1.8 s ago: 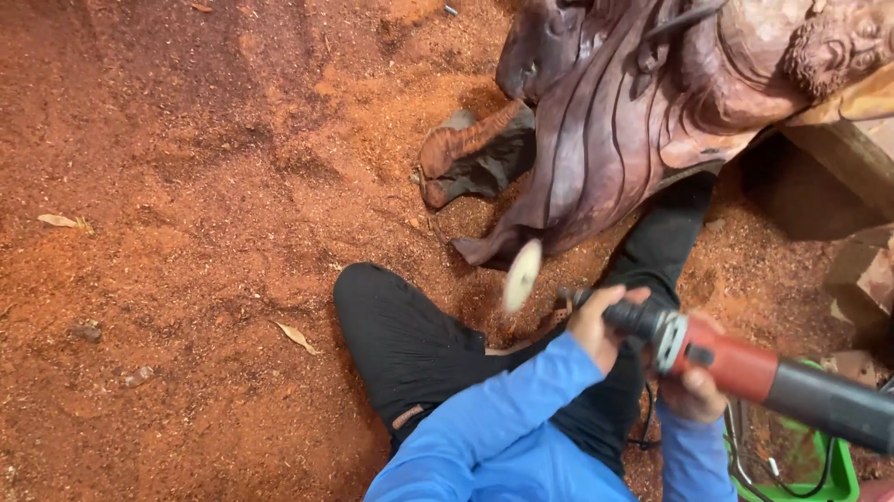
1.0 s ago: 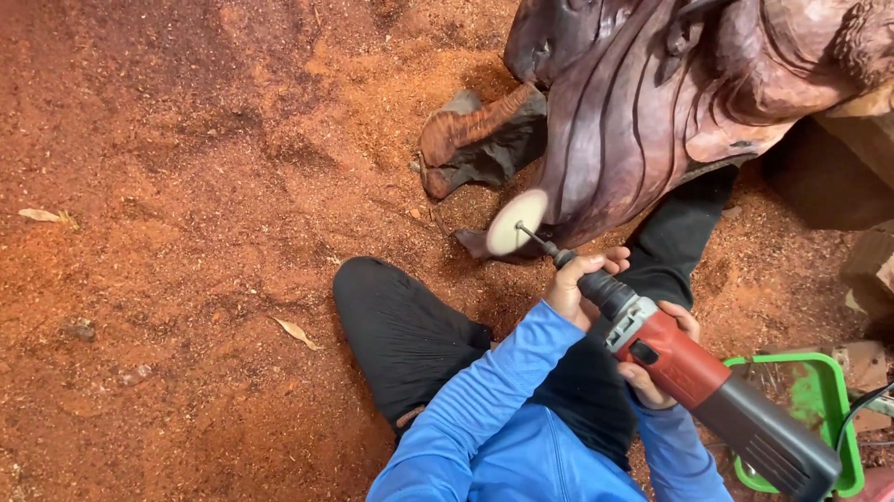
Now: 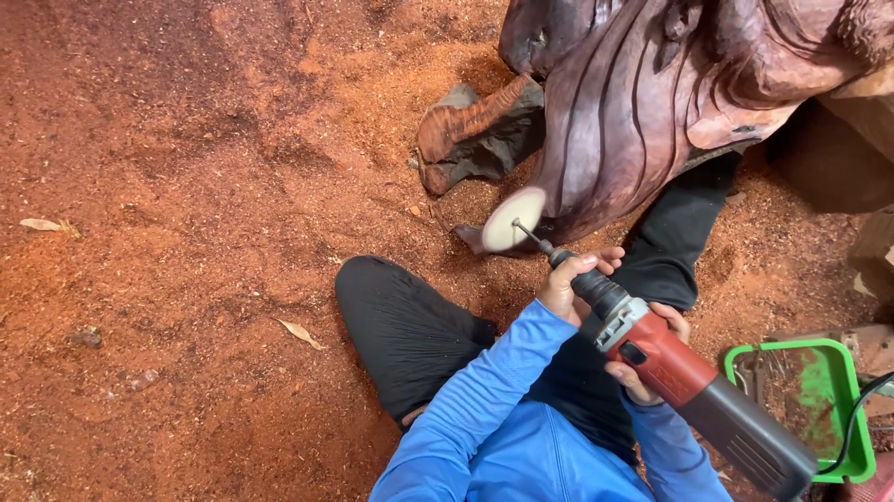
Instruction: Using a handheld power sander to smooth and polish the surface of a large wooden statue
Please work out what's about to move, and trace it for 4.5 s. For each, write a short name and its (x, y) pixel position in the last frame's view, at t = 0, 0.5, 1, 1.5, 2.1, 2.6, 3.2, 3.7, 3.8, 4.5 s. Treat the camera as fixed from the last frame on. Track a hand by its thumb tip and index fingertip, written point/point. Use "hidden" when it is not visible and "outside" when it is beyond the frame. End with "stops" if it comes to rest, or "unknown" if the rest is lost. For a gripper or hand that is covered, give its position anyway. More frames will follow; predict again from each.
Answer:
red and gray power sander: (657, 357) (650, 359) (644, 361) (643, 358) (670, 333) (691, 189) (699, 202) (706, 167) (705, 171) (708, 177)
left hand: (588, 260)/(602, 270) (588, 260)/(608, 270) (585, 258)/(605, 271) (584, 258)/(605, 270) (588, 238)/(623, 239) (591, 132)/(624, 126) (585, 164)/(620, 161) (596, 131)/(616, 125) (593, 133)/(620, 125) (598, 126)/(632, 123)
right hand: (612, 369)/(659, 307) (587, 372)/(650, 314) (582, 369)/(645, 315) (580, 371)/(642, 315) (614, 354)/(670, 278) (649, 225)/(687, 135) (676, 241)/(697, 156) (667, 206)/(693, 118) (669, 212)/(695, 123) (668, 207)/(700, 128)

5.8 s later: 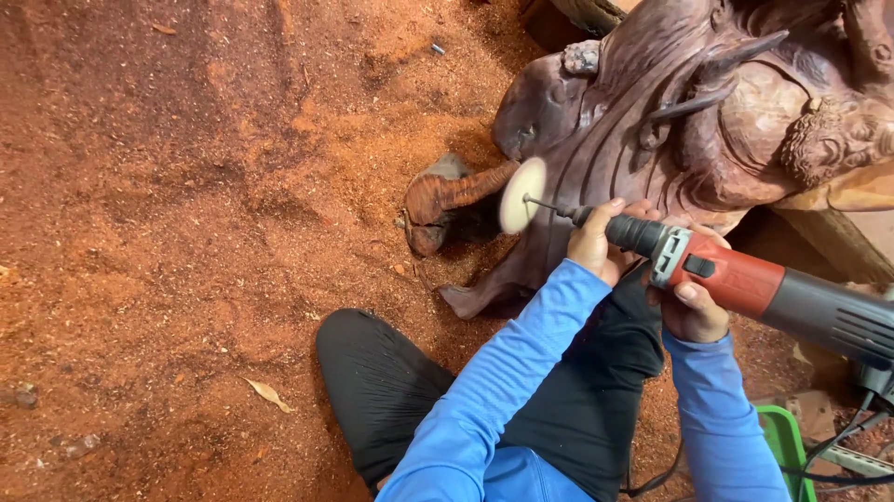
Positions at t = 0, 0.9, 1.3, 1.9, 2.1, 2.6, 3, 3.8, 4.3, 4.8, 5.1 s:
red and gray power sander: (718, 272) (723, 279) (719, 279) (732, 282) (729, 281) (725, 273) (747, 275) (729, 282) (714, 285) (700, 282) (696, 279)
left hand: (617, 199)/(636, 201) (653, 191)/(633, 204) (644, 191)/(650, 203) (667, 179)/(663, 196) (671, 180)/(654, 196) (641, 191)/(655, 203) (676, 176)/(655, 193) (653, 186)/(654, 192) (629, 205)/(644, 210) (633, 199)/(623, 211) (621, 198)/(634, 212)
right hand: (688, 289)/(693, 229) (697, 288)/(681, 250) (693, 290)/(673, 255) (705, 288)/(690, 247) (701, 287)/(681, 249) (697, 286)/(684, 249) (721, 283)/(727, 234) (700, 297)/(719, 239) (685, 300)/(695, 246) (679, 290)/(676, 250) (670, 287)/(666, 253)

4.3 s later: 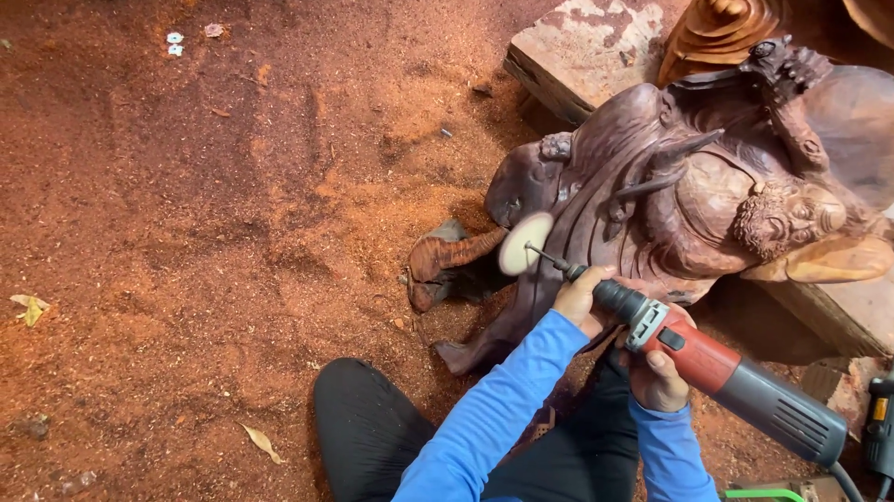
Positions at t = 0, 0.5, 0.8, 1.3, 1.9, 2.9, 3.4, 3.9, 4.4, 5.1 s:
red and gray power sander: (684, 346) (677, 345) (673, 342) (667, 341) (668, 334) (674, 338) (677, 352) (665, 366) (669, 404) (678, 414)
left hand: (606, 269)/(620, 275) (612, 265)/(607, 277) (601, 264)/(614, 277) (598, 267)/(617, 278) (591, 266)/(611, 279) (593, 270)/(620, 268) (587, 282)/(613, 278) (578, 302)/(600, 296) (579, 325)/(604, 320) (584, 337)/(612, 328)
right hand: (653, 357)/(665, 309) (654, 350)/(651, 313) (649, 349)/(645, 317) (644, 354)/(668, 292) (653, 338)/(635, 307) (641, 346)/(667, 298) (641, 363)/(667, 310) (630, 381)/(651, 324) (629, 412)/(653, 355) (641, 426)/(668, 368)

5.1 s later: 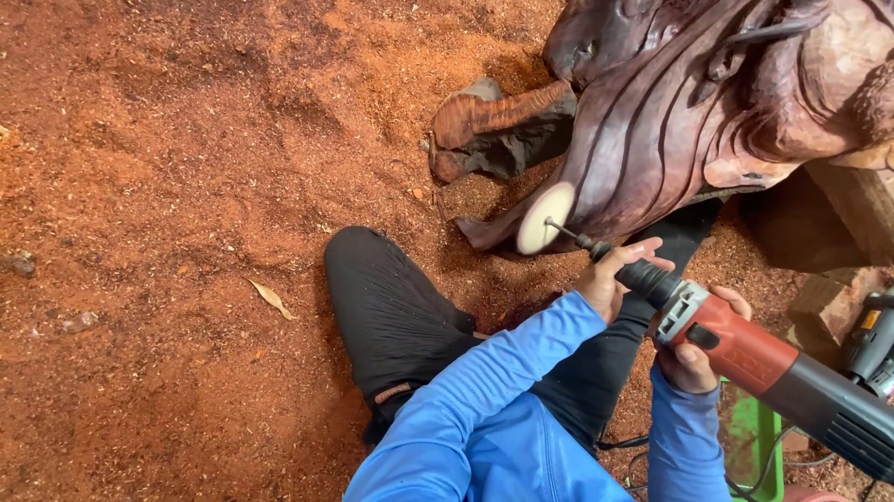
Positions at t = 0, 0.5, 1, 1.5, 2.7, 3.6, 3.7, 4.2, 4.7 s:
red and gray power sander: (724, 337) (683, 362) (681, 364) (677, 367) (675, 378) (628, 363) (621, 360) (618, 354) (626, 355)
left hand: (634, 251)/(657, 243) (597, 282)/(627, 273) (607, 269)/(643, 256) (608, 275)/(641, 262) (616, 274)/(643, 261) (579, 266)/(601, 251) (577, 259)/(591, 245) (571, 255)/(581, 238) (577, 255)/(599, 239)
right hand: (686, 348)/(722, 291) (643, 380)/(676, 314) (634, 375)/(686, 318) (635, 381)/(683, 325) (609, 389)/(677, 335) (575, 373)/(636, 326) (561, 372)/(621, 319) (552, 368)/(616, 313) (574, 362)/(634, 313)

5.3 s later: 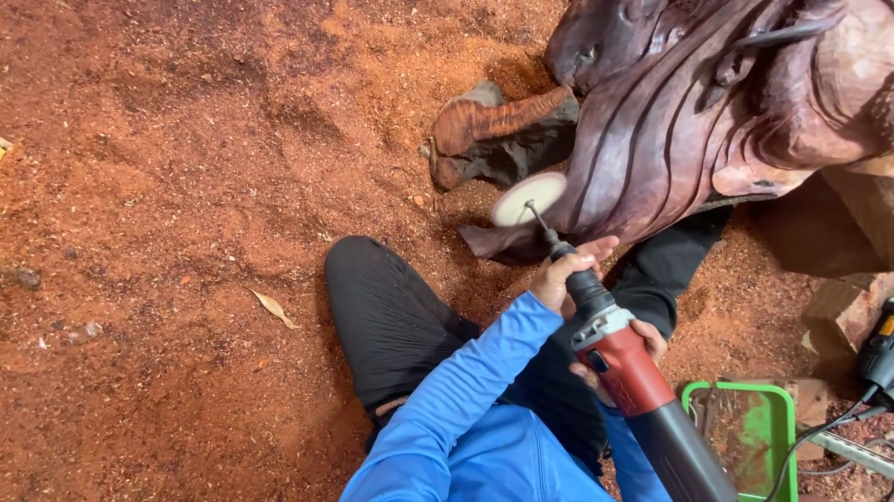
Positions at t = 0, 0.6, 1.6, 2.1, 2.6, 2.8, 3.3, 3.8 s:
red and gray power sander: (623, 363) (612, 360) (603, 351) (592, 321) (566, 313) (568, 319) (568, 325) (591, 336)
left hand: (585, 260)/(609, 241) (572, 265)/(595, 241) (551, 268)/(569, 254) (532, 243)/(547, 241) (521, 235)/(531, 249) (521, 239)/(531, 251) (519, 246)/(526, 259) (532, 254)/(540, 267)
right hand: (578, 342)/(580, 371) (564, 366)/(620, 328) (567, 374)/(608, 311) (546, 352)/(590, 282) (519, 337)/(568, 277) (526, 345)/(572, 282) (520, 351)/(564, 287) (542, 363)/(583, 293)

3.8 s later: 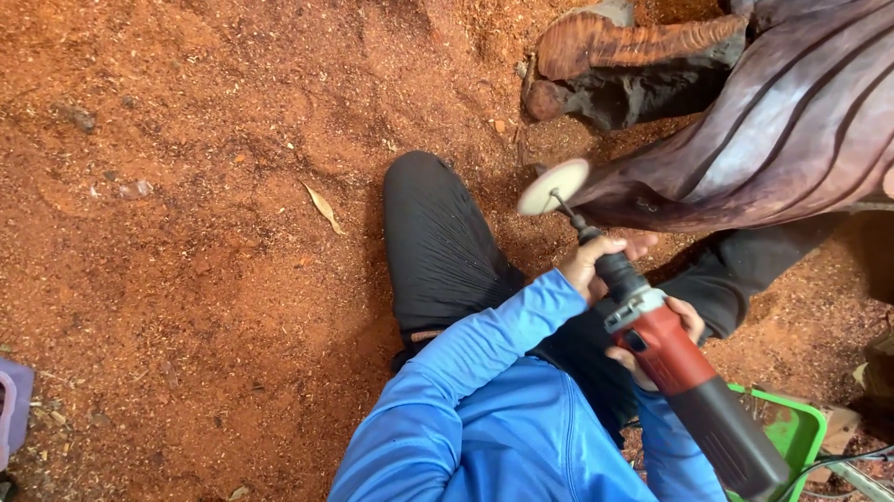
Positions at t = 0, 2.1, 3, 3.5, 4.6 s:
red and gray power sander: (661, 344) (643, 328) (612, 370) (584, 331) (627, 368)
left hand: (621, 240)/(626, 256) (638, 224)/(642, 227) (597, 265)/(609, 269) (581, 233)/(582, 243) (619, 263)/(618, 278)
right hand: (594, 355)/(664, 296) (583, 334)/(659, 292) (555, 380)/(612, 333) (544, 334)/(593, 292) (563, 381)/(635, 332)

